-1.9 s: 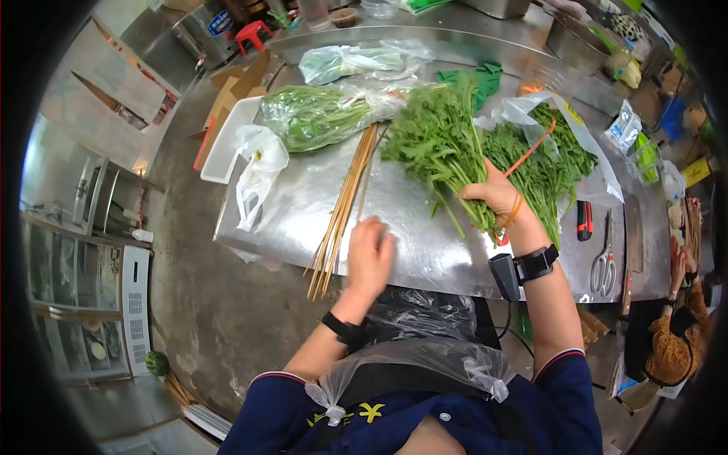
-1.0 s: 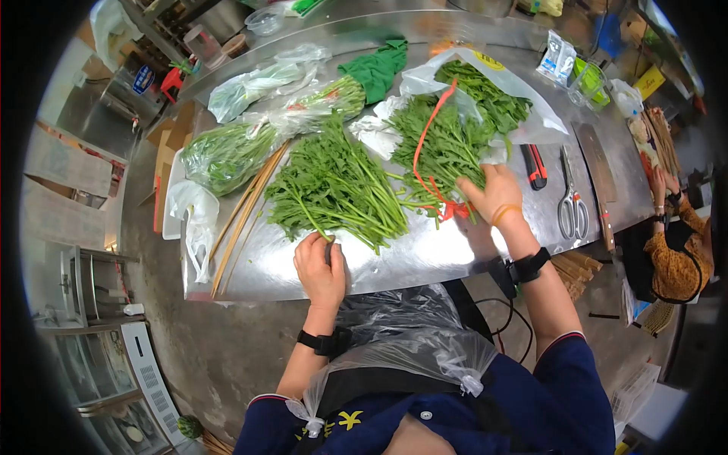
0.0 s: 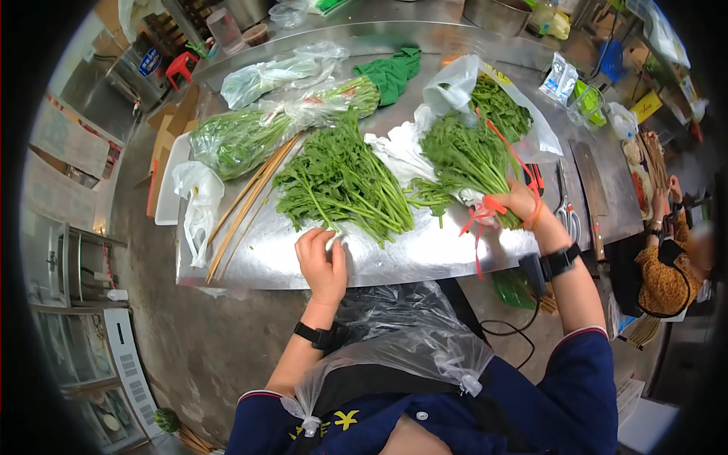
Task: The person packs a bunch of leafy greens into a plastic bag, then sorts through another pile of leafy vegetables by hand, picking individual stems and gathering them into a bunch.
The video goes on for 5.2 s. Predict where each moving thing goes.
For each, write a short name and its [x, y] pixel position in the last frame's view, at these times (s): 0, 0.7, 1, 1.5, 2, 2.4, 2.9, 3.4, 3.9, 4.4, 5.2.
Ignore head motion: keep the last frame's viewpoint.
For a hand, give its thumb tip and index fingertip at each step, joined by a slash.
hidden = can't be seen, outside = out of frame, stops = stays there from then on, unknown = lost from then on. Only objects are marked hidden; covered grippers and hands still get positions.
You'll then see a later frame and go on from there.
bundle of leafy greens: [472, 163] [479, 173] [493, 168] [486, 166] [483, 182] [509, 181] [511, 190] [553, 174] [511, 168] [467, 153] [478, 140]
long red plastic ribbon: [506, 146] [455, 193] [513, 185] [493, 199] [596, 145] [599, 163] stops
knotted red plastic ribbon: [485, 212] [477, 255] [478, 258] [480, 262] [482, 266] [462, 250] [461, 250] [430, 286] stops
white wrapping paper: [404, 151] [403, 147] [403, 147] [403, 147] [403, 147] [424, 147] [432, 170] [417, 161] [445, 180] [404, 172] [422, 166]
torn scrap of white paper: hidden hidden hidden hidden hidden hidden hidden [483, 206] hidden hidden [512, 202]
left hand: [337, 239]/[332, 233] [472, 184]/[469, 188] [478, 182]/[477, 185] [477, 188]/[468, 188] [468, 205]/[462, 202] [473, 198]/[464, 199] [462, 201]/[463, 197] [441, 188]/[441, 149] [456, 169]/[453, 169] [433, 157]/[444, 157] [454, 171]/[464, 169]
right hand: [486, 202]/[481, 191] [500, 213]/[495, 199] [504, 231]/[507, 217] [491, 241]/[495, 224] [581, 160]/[587, 139] [473, 217]/[478, 194] [484, 219]/[471, 203] [526, 209]/[514, 186] [470, 209]/[472, 179] [462, 212]/[464, 180] [504, 174]/[478, 171]

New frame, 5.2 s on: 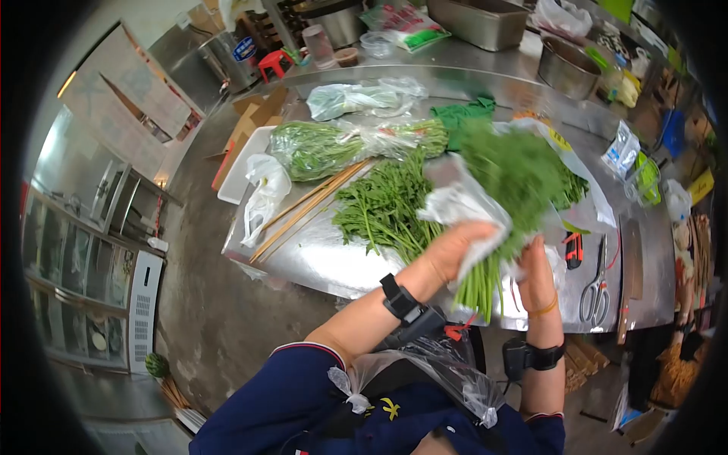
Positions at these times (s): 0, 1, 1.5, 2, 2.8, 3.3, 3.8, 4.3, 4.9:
bundle of leafy greens: [506, 199] [542, 200] [508, 161] [532, 170] hidden hidden hidden hidden hidden
white wrapping paper: [466, 214] [514, 247] [484, 262] [410, 216] hidden hidden hidden hidden hidden
white plastic bag with yellow logo: [265, 191] [263, 185] [223, 164] [311, 239] [268, 227] [393, 173] [414, 204] [359, 258] [337, 266]
left hand: [489, 224]/[500, 225] [250, 196]/[241, 194] [207, 140]/[211, 132] [309, 181]/[338, 188] [151, 331]/[144, 297] [334, 282]/[323, 285] [273, 296]/[276, 276] [278, 262]/[294, 236] [302, 276]/[289, 246]
right hand: [538, 236]/[517, 230] [530, 227]/[519, 222] [522, 258]/[480, 229] [414, 253]/[420, 226] [312, 213]/[304, 196] [409, 151]/[383, 135] [391, 203]/[377, 174] [406, 240]/[403, 202] [414, 271]/[381, 261]

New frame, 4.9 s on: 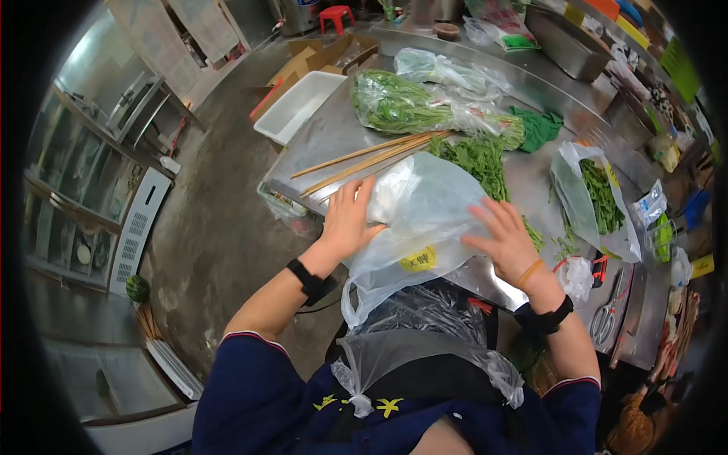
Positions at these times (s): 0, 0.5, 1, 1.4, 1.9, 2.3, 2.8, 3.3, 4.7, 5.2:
white plastic bag with yellow logo: [419, 222] [408, 215] [371, 204] [366, 230] [360, 217] [383, 173] [395, 204] [393, 210] [395, 215] [343, 125]
left hand: [375, 224]/[371, 189] [376, 277]/[388, 265] [317, 223]/[331, 217] [319, 254]/[328, 252] [349, 228]/[350, 208] [317, 182]/[351, 168] [372, 220]/[371, 227] [380, 214]/[392, 230] [402, 251]/[382, 223] [339, 161]/[335, 136]
right hand: [498, 246]/[476, 227] [492, 241]/[482, 231] [387, 97]/[378, 106] [363, 200]/[369, 180] [371, 205]/[379, 187] [437, 157]/[415, 151] [414, 209]/[406, 209] [403, 237]/[392, 223] [429, 238]/[416, 233] [542, 243]/[541, 235]

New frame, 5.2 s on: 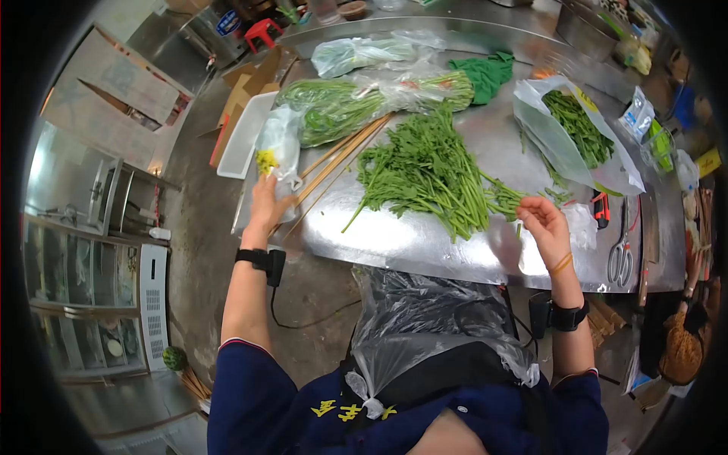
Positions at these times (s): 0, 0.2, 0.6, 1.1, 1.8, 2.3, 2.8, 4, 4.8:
loose pile of leafy greens: [427, 171] [427, 171] [418, 161] [477, 171] [490, 170] stops
small bunch of leafy stems: [362, 202] [362, 202] [362, 202] [410, 188] [450, 247] [585, 236] [590, 234] [422, 200] [517, 224]
left hand: [286, 192]/[273, 169] [317, 190]/[306, 174] [424, 214]/[427, 200] [391, 208]/[385, 202] [455, 257]/[466, 250] [568, 262]/[565, 261] [570, 267]/[567, 264] [431, 221]/[442, 226] [519, 244]/[529, 240]
right hand: [521, 211]/[518, 201] [507, 190]/[511, 175] [459, 200]/[456, 146] [518, 209]/[529, 162] [467, 292]/[465, 286] [579, 260]/[575, 253] [599, 253]/[605, 244] [547, 189]/[550, 190] [520, 263]/[520, 258]

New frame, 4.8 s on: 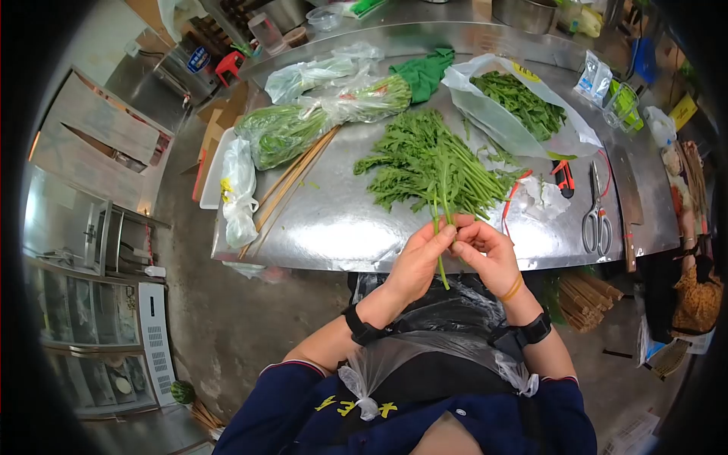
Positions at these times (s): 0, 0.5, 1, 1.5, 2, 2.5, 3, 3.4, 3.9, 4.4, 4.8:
small bunch of leafy stems: [440, 202] [407, 198] [366, 201] [389, 192] [371, 192] [387, 195] [383, 198] [389, 193] [371, 192] [356, 194] [375, 189]
left hand: [447, 223]/[465, 218] [422, 215]/[442, 210] [392, 206]/[409, 223] [411, 207]/[431, 206] [403, 209]/[419, 203] [414, 217]/[428, 211] [409, 216]/[422, 205] [412, 214]/[427, 210] [391, 206]/[403, 214] [392, 210]/[405, 210] [410, 210]/[420, 207]
right hand: [458, 243]/[459, 238] [434, 256]/[431, 253] [477, 168]/[478, 162] [472, 164]/[474, 165] [493, 174]/[493, 171] [427, 232]/[430, 226] [439, 220]/[441, 204] [428, 228]/[427, 220] [452, 191]/[456, 187] [493, 159]/[496, 152] [430, 226]/[424, 224]

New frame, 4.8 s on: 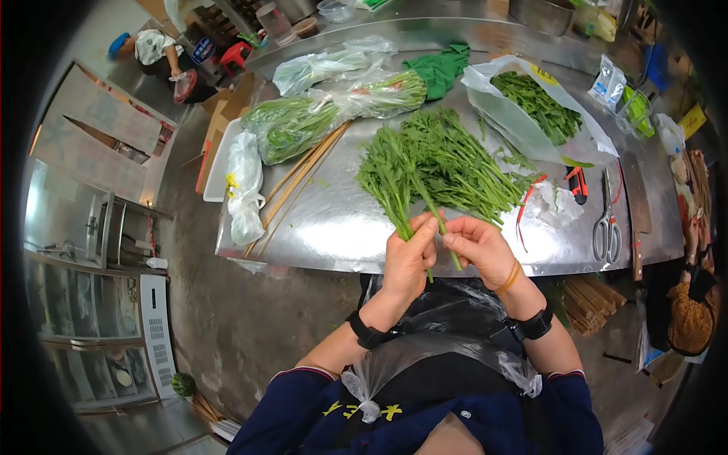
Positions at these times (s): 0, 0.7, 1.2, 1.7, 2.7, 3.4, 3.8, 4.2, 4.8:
small bunch of leafy stems: [392, 191] [395, 199] [402, 197] [386, 199] [393, 190] [394, 191] [411, 198] [350, 209] [353, 210]
left hand: [430, 216]/[439, 211] [438, 231]/[438, 231] [437, 230]/[444, 230] [412, 220]/[422, 221] [426, 216]/[436, 210] [420, 216]/[431, 216] [438, 229]/[441, 232] [373, 213]/[387, 215] [371, 215]/[384, 218]
right hand: [449, 233]/[443, 229] [445, 222]/[444, 220] [448, 216]/[444, 220] [492, 183]/[495, 186] [455, 244]/[451, 235] [511, 197]/[500, 188] [445, 203]/[447, 204] [491, 200]/[494, 198] [478, 201]/[480, 200]

